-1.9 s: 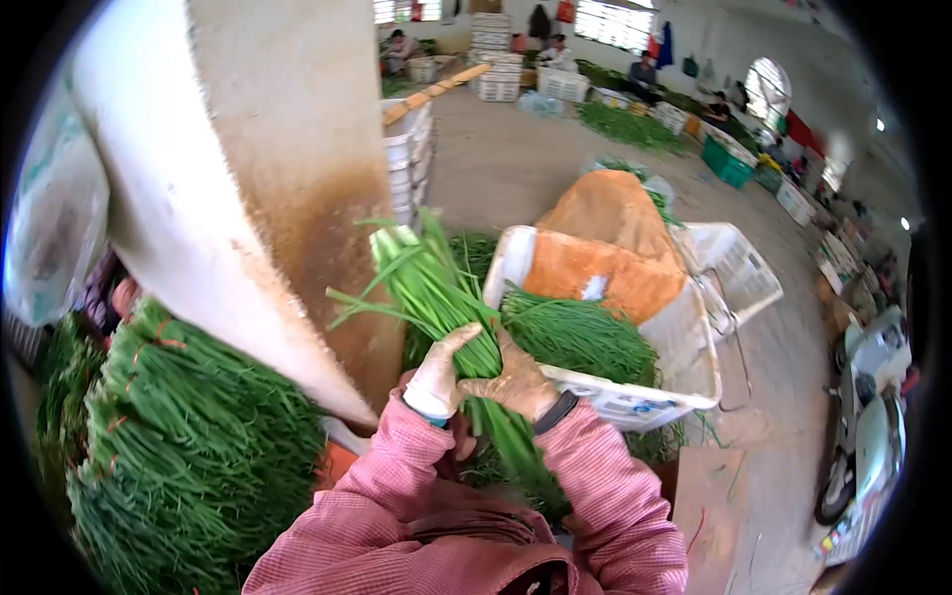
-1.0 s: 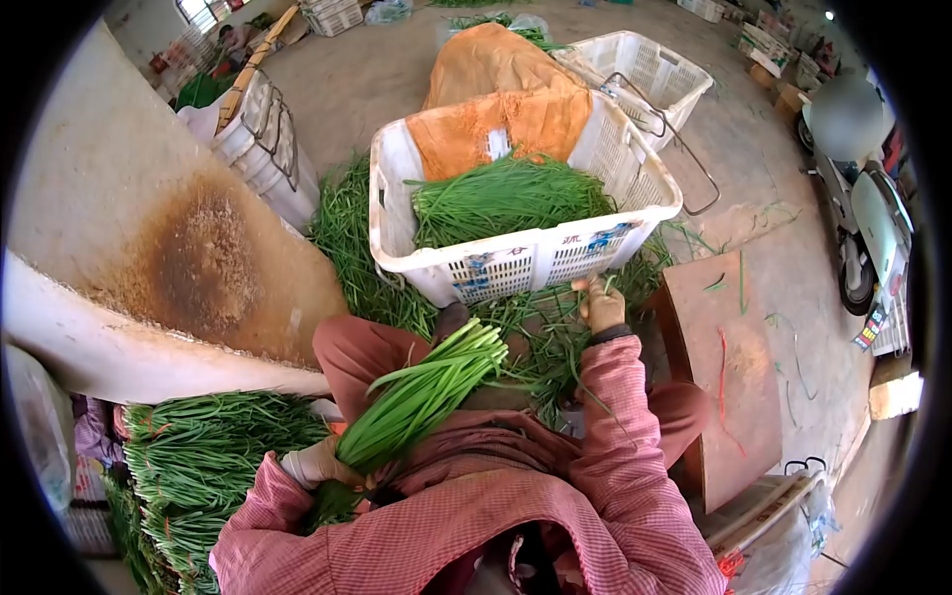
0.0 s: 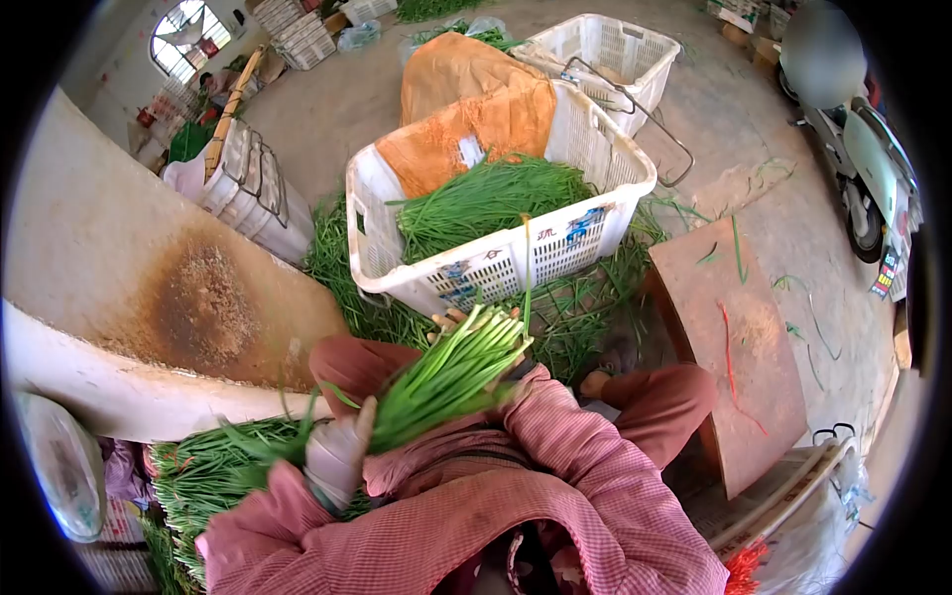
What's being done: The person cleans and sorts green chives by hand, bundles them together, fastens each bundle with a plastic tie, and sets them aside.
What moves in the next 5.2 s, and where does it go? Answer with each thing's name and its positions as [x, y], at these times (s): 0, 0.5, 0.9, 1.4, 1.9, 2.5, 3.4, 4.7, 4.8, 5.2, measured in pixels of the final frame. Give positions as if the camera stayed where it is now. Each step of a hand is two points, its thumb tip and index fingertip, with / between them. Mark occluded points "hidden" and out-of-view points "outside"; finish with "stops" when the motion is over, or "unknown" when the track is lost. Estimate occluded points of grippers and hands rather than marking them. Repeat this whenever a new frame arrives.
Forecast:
bunch of green chives: [431, 390] [475, 405] [461, 406] [470, 404] [480, 398] [468, 386] [466, 384] [459, 385] [468, 385] [467, 390]
left hand: [359, 442]/[369, 399] [444, 452]/[463, 422] [445, 452]/[451, 419] [448, 449]/[458, 419] [461, 443]/[471, 411] [470, 438]/[464, 404] [461, 438]/[459, 401] [457, 425]/[469, 395] [464, 424]/[472, 394] [457, 415]/[465, 357]
right hand: [508, 312]/[459, 305] [533, 304]/[482, 311] [632, 242]/[615, 259] [545, 309]/[534, 313] [524, 350]/[484, 346] [498, 338]/[496, 332] [555, 307]/[556, 292] [576, 345]/[586, 310] [549, 367]/[542, 327] [485, 341]/[485, 311]

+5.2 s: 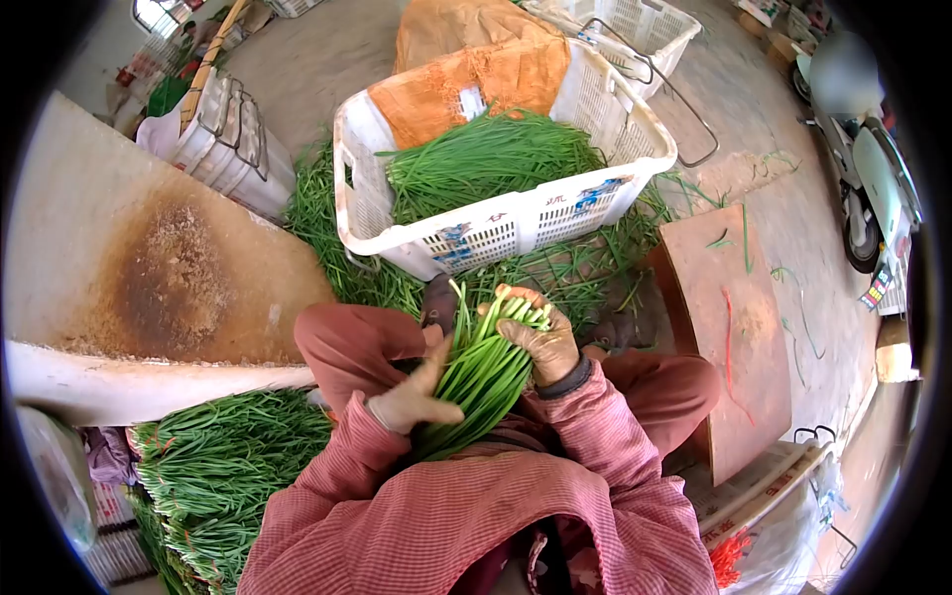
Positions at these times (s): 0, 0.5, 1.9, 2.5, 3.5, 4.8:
bunch of green chives: [479, 379] [477, 369] [347, 247] [513, 318] [592, 324] [466, 259]
left hand: [468, 408]/[473, 338] [452, 345]/[471, 335] [252, 129]/[254, 112] [409, 205]/[473, 178] [245, 234]/[243, 235] [425, 205]/[441, 172]
right hand: [503, 326]/[502, 290] [557, 253]/[562, 249] [533, 361]/[536, 344] [492, 370]/[482, 319] [591, 362]/[555, 328] [459, 319]/[502, 235]

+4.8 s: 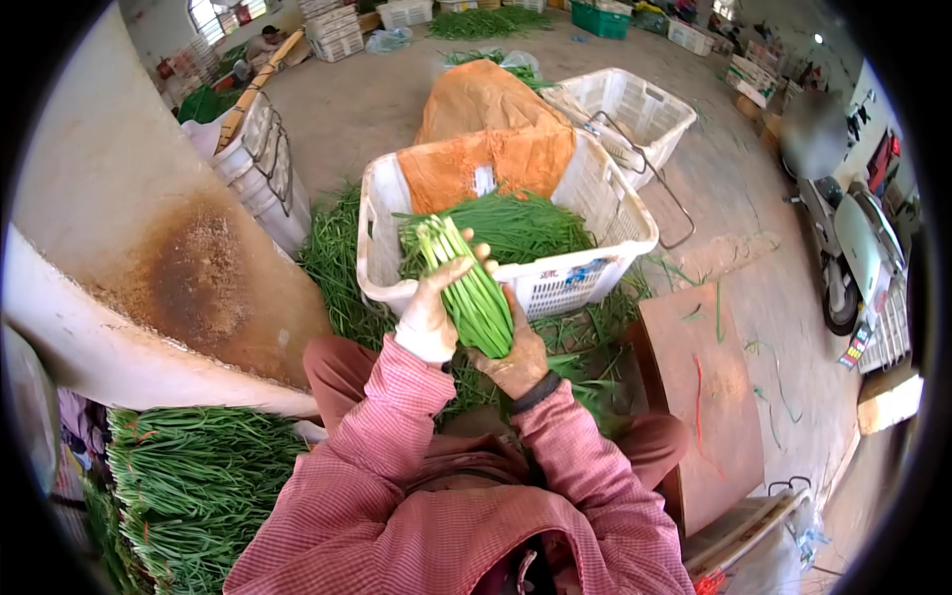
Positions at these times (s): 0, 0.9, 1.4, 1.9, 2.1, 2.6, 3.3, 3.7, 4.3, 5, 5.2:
bunch of green chives: [479, 305] [491, 325] [508, 314] [522, 323] [498, 315] [397, 289] [377, 306] [392, 316] [405, 321] [356, 305] [254, 287]
left hand: [459, 256]/[468, 235] [424, 301]/[419, 297] [442, 327]/[417, 297] [284, 250]/[281, 244] [387, 318]/[370, 278] [312, 213]/[311, 201] [246, 266]/[249, 263] [269, 277]/[279, 271] [289, 276]/[296, 275] [244, 266]/[237, 251] [238, 266]/[220, 239]
right hand: [466, 354]/[507, 292] [491, 359]/[489, 330] [520, 334]/[517, 318] [536, 341]/[535, 327] [518, 331]/[511, 322] [546, 409]/[547, 387] [525, 349]/[523, 336] [483, 362]/[479, 339] [492, 345]/[499, 326] [542, 361]/[552, 356] [559, 399]/[578, 374]

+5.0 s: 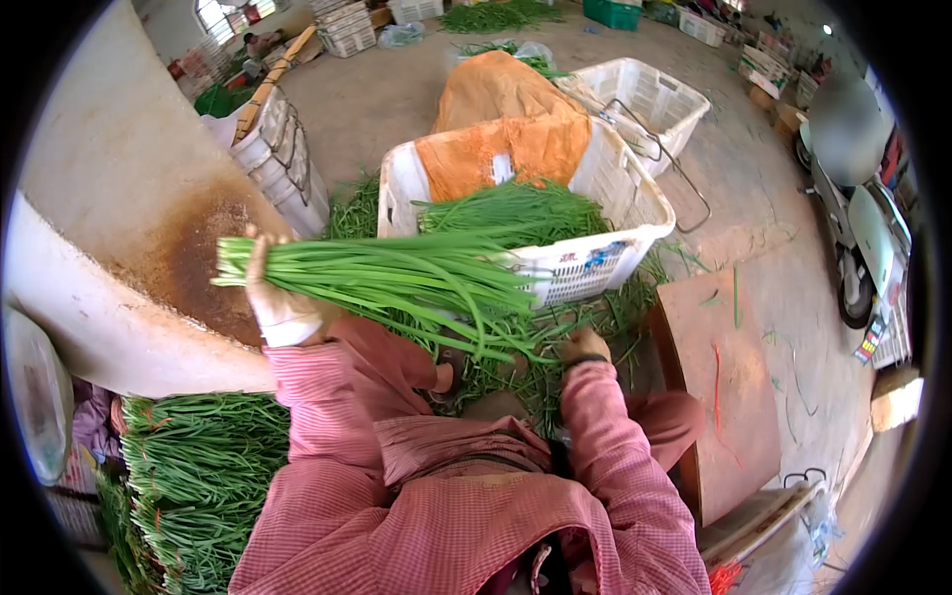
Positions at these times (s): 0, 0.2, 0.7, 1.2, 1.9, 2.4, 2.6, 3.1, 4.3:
bunch of green chives: [379, 278] [296, 251] [400, 356] [390, 320] [364, 258] [419, 314] [442, 319] [466, 331] [516, 292]
left hand: [267, 239]/[261, 226] [265, 231]/[248, 205] [492, 417]/[492, 415] [456, 294]/[471, 270] [250, 299]/[256, 268] [413, 314]/[423, 279] [448, 313]/[454, 289] [478, 318]/[478, 294] [459, 251]/[454, 243]
right hand: [562, 343]/[572, 338] [578, 383]/[598, 358] [510, 406]/[505, 393] [505, 361]/[537, 274] [303, 303]/[285, 266] [417, 231]/[412, 241] [492, 198]/[476, 206] [568, 260]/[540, 257] [529, 334]/[544, 292]

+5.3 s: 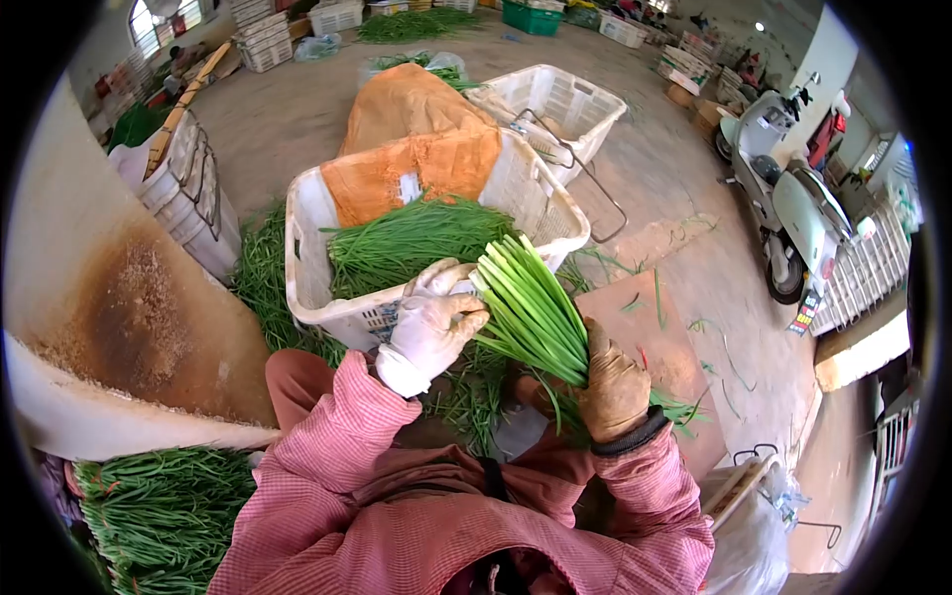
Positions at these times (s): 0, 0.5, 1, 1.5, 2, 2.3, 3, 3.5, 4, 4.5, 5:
bunch of green chives: [550, 330] [591, 419] [669, 411] [662, 388] stops
bunch of green chives: hidden hidden hidden hidden hidden hidden hidden hidden hidden [388, 265] [392, 234]
left hand: [482, 322]/[479, 304] [398, 269]/[394, 252] [294, 279]/[274, 257] [274, 283]/[256, 273] [306, 278]/[299, 269] [305, 283]/[293, 271] [307, 280]/[292, 264] [308, 279]/[293, 266] [307, 279]/[293, 263] [307, 280]/[294, 263] [298, 272]/[276, 245]
right hand: [562, 382]/[592, 321] [610, 447]/[617, 422] [659, 416]/[671, 418] [644, 393]/[679, 403] [559, 213]/[562, 188] [348, 239]/[346, 216] [367, 269]/[359, 257] [343, 259]/[334, 247] [364, 274]/[344, 258] [380, 282]/[355, 267] [390, 236]/[380, 225]

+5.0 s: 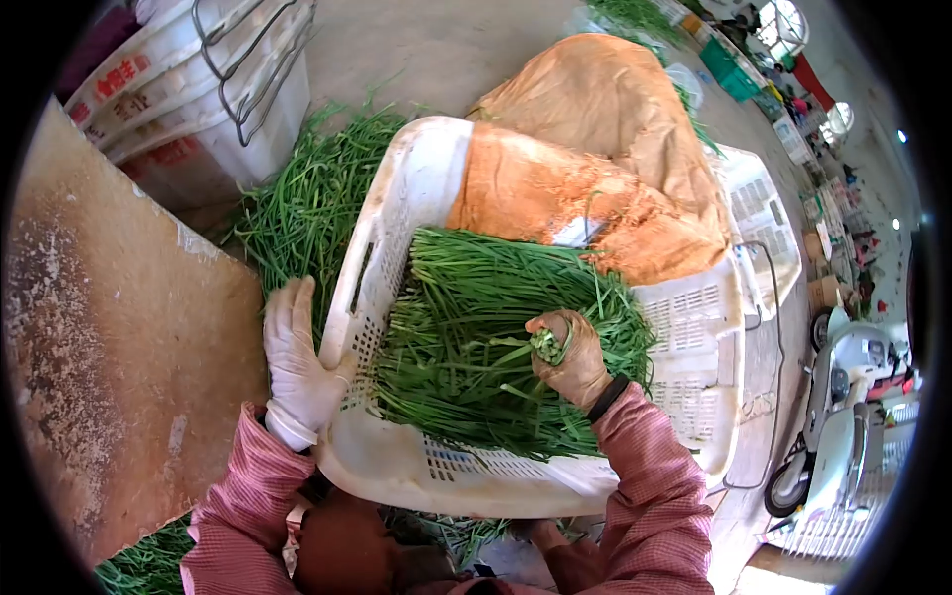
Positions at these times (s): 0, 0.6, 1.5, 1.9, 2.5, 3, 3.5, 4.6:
bunch of green chives: [544, 357] [557, 361] outside hidden outside outside outside outside
left hand: [348, 357]/[320, 282] [559, 374]/[561, 351] unknown
right hand: [539, 355]/[534, 326] [557, 362]/[557, 330] unknown

